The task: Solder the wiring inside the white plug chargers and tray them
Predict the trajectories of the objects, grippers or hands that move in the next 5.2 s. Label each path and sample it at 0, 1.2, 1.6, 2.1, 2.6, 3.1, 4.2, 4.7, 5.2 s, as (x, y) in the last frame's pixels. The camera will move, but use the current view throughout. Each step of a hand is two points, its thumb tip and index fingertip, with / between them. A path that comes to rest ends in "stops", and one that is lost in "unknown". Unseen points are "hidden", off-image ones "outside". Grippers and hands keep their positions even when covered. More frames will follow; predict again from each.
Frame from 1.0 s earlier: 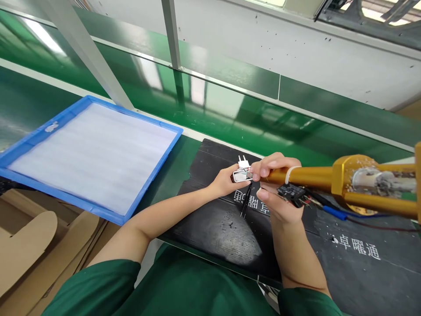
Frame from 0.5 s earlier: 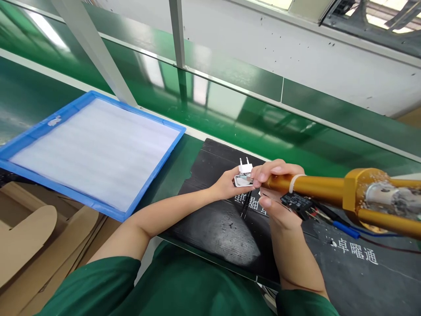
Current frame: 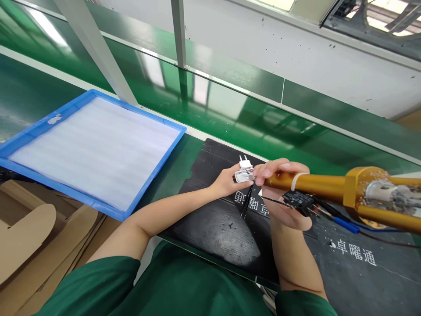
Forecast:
white plug charger: (244, 173) (239, 173) (238, 175) (245, 179) (241, 176) (241, 180) (241, 180) (235, 165) (198, 135)
gold pneumatic soldering tool: (360, 193) (375, 152) (370, 150) (365, 149) (357, 150) (357, 150) (358, 149) (361, 149) (372, 155)
left hand: (252, 183)/(249, 168) (243, 181)/(244, 170) (245, 174)/(245, 168) (245, 181)/(254, 170) (248, 181)/(246, 176) (239, 184)/(239, 174) (245, 185)/(244, 172) (238, 147)/(241, 162) (201, 135)/(191, 129)
right hand: (281, 198)/(271, 161) (303, 166)/(300, 160) (300, 166)/(297, 160) (300, 166)/(299, 162) (300, 166)/(301, 154) (301, 165)/(301, 163) (301, 164)/(302, 168) (304, 163)/(302, 167) (321, 168)/(319, 172)

